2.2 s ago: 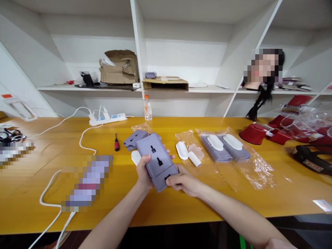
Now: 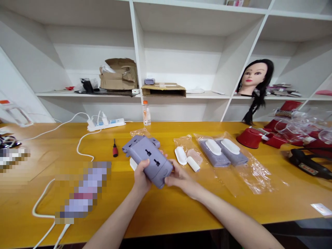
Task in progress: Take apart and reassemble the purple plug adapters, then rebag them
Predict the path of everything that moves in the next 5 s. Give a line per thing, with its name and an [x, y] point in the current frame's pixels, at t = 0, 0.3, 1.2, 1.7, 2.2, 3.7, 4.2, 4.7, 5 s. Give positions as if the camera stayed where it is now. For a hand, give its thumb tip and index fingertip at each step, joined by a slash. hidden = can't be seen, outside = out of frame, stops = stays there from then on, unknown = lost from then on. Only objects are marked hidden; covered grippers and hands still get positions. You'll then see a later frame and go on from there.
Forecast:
purple adapter body: [150, 161] [157, 168] [157, 168] [154, 164] [151, 166] [138, 155] [146, 162] [155, 168] [159, 173]
white oval brush attachment: [181, 156] [181, 156] [181, 156] [181, 156] [181, 156] [181, 156] [178, 148] [163, 161] [164, 162]
left hand: [151, 160]/[157, 150] [156, 171]/[163, 155] [151, 167]/[163, 152] [151, 165]/[158, 152] [147, 164]/[157, 151] [132, 148]/[142, 144] unknown
right hand: [163, 183]/[163, 165] [165, 189]/[160, 180] [165, 196]/[163, 188] [162, 191]/[165, 161] [157, 197]/[165, 169] [185, 152]/[187, 149] [179, 152]/[182, 146] [161, 164]/[163, 151] [164, 165]/[165, 154]

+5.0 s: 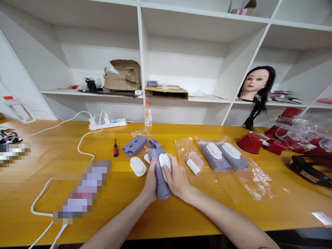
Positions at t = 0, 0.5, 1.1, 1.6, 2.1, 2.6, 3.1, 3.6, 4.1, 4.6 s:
purple adapter body: [159, 175] [163, 178] [166, 181] [166, 179] [164, 178] [166, 193] stops
white oval brush attachment: [165, 165] [167, 167] [168, 167] [170, 168] [165, 166] [170, 188] [170, 189] [170, 194] [170, 194] [169, 189]
small white roller: [193, 167] [193, 167] [193, 167] [192, 161] [191, 155] [190, 150] [183, 161] [182, 165] [182, 164] [180, 162]
left hand: [156, 158]/[166, 159] [158, 160]/[167, 160] [159, 163]/[165, 160] [160, 159]/[170, 164] [161, 158]/[172, 161] [167, 174]/[179, 176] [169, 175]/[181, 172] [168, 178]/[175, 175] [169, 179]/[175, 176] [168, 174]/[174, 172]
right hand: [165, 167]/[166, 156] [167, 163]/[166, 158] [167, 162]/[167, 157] [191, 161]/[190, 159] [191, 165]/[189, 167] [190, 148]/[186, 144] [182, 158]/[176, 151] [182, 164]/[174, 157] [183, 165]/[173, 156] [179, 158]/[168, 155]

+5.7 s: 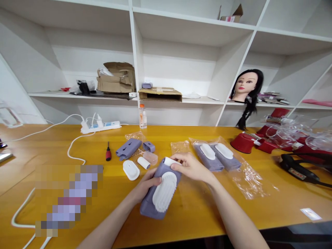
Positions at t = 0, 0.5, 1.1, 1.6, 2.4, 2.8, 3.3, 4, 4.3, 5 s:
purple adapter body: [160, 190] [160, 188] [158, 182] [159, 188] [156, 190] [157, 185] [162, 185] [167, 205] [172, 203] [168, 199]
white oval brush attachment: [164, 192] [165, 188] [162, 178] [162, 182] [160, 185] [162, 176] [165, 178] [172, 206] [177, 200] [175, 193]
small white roller: [172, 163] [172, 161] [165, 155] [170, 159] [166, 160] [165, 158] [174, 157] [190, 181] [191, 175] [183, 173]
translucent pink cover: hidden hidden [190, 167] [183, 155] [165, 159] [164, 157] [174, 155] [191, 180] [192, 173] [183, 171]
left hand: [161, 179]/[166, 172] [163, 175]/[167, 171] [158, 167]/[163, 165] [159, 169]/[165, 171] [159, 171]/[164, 174] [159, 164]/[168, 171] [159, 170]/[171, 168] [169, 194]/[179, 183] [172, 184]/[180, 181] [170, 181]/[174, 181]
right hand: [172, 164]/[168, 163] [170, 158]/[171, 160] [178, 149]/[173, 152] [186, 154]/[184, 156] [170, 157]/[160, 156] [182, 167]/[178, 158] [185, 168]/[184, 172] [185, 161]/[184, 164] [177, 172]/[180, 174] [184, 160]/[182, 163]

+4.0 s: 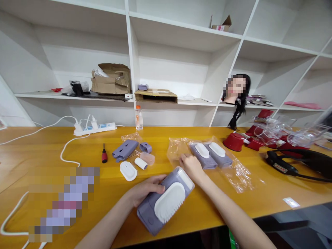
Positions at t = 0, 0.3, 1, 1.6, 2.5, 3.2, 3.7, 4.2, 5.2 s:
purple adapter body: [165, 202] [170, 199] [165, 196] [162, 189] [165, 180] [173, 164] [163, 157] [166, 160] [178, 155]
white oval brush attachment: [170, 202] [175, 196] [172, 190] [167, 183] [166, 174] [175, 159] [164, 150] [166, 154] [179, 149]
small white roller: [186, 178] [187, 172] [179, 171] [175, 163] [169, 154] hidden hidden hidden hidden
translucent pink cover: [187, 177] [188, 171] [180, 169] [175, 162] [169, 152] hidden hidden hidden hidden
clear plastic bag: [178, 150] [174, 152] [175, 146] [182, 144] [175, 134] [181, 141] [163, 166] [164, 166] [179, 160]
left hand: [166, 191]/[176, 180] [169, 182]/[177, 179] [168, 180]/[171, 179] [165, 175]/[166, 167] [160, 166]/[166, 166] [169, 178]/[155, 156] [157, 166]/[155, 154] [163, 170]/[159, 159] [166, 177]/[171, 173]
right hand: [181, 161]/[180, 163] [174, 171]/[177, 173] [180, 159]/[178, 162] [175, 164]/[172, 168] [177, 152]/[168, 155] [181, 151]/[174, 152] [172, 157]/[164, 171] [166, 170]/[165, 165] [188, 153]/[187, 148]

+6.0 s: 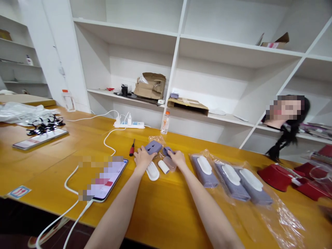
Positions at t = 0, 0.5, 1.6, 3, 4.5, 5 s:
purple adapter body: [152, 148] [155, 136] [164, 154] [171, 158] stops
purple end cap: [168, 151] [182, 146] [192, 177] [182, 180] [190, 173] [189, 173]
left hand: [156, 152]/[144, 147] [152, 140]/[152, 142] [161, 146]/[169, 149] [169, 154]/[180, 156] [174, 158]/[171, 151] [174, 160]/[171, 152]
right hand: [169, 150]/[171, 156] [186, 145]/[184, 149] [192, 185]/[198, 170] [186, 183]/[184, 176] [188, 174]/[191, 166] [187, 175]/[191, 168]

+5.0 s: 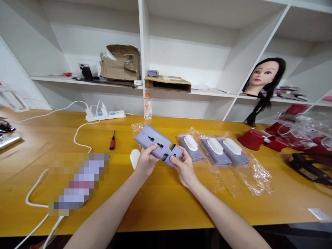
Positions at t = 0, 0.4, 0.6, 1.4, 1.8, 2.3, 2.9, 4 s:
purple adapter body: [153, 142] [154, 142] [153, 141] [150, 143] [153, 145] [153, 146] [155, 149] [155, 152]
purple end cap: [174, 155] [174, 156] [174, 156] [174, 156] [175, 157] [175, 159] [174, 161] [175, 162]
left hand: [157, 144]/[153, 136] [157, 144]/[153, 136] [157, 143]/[154, 136] [154, 144]/[152, 138] [156, 146]/[155, 142] [157, 148]/[156, 143] [159, 150]/[155, 143] [161, 155]/[157, 149]
right hand: [172, 157]/[176, 148] [171, 157]/[176, 148] [171, 157]/[176, 147] [165, 167]/[176, 146] [166, 169]/[178, 147] [167, 170]/[179, 149] [166, 171]/[177, 150] [165, 174]/[176, 151]

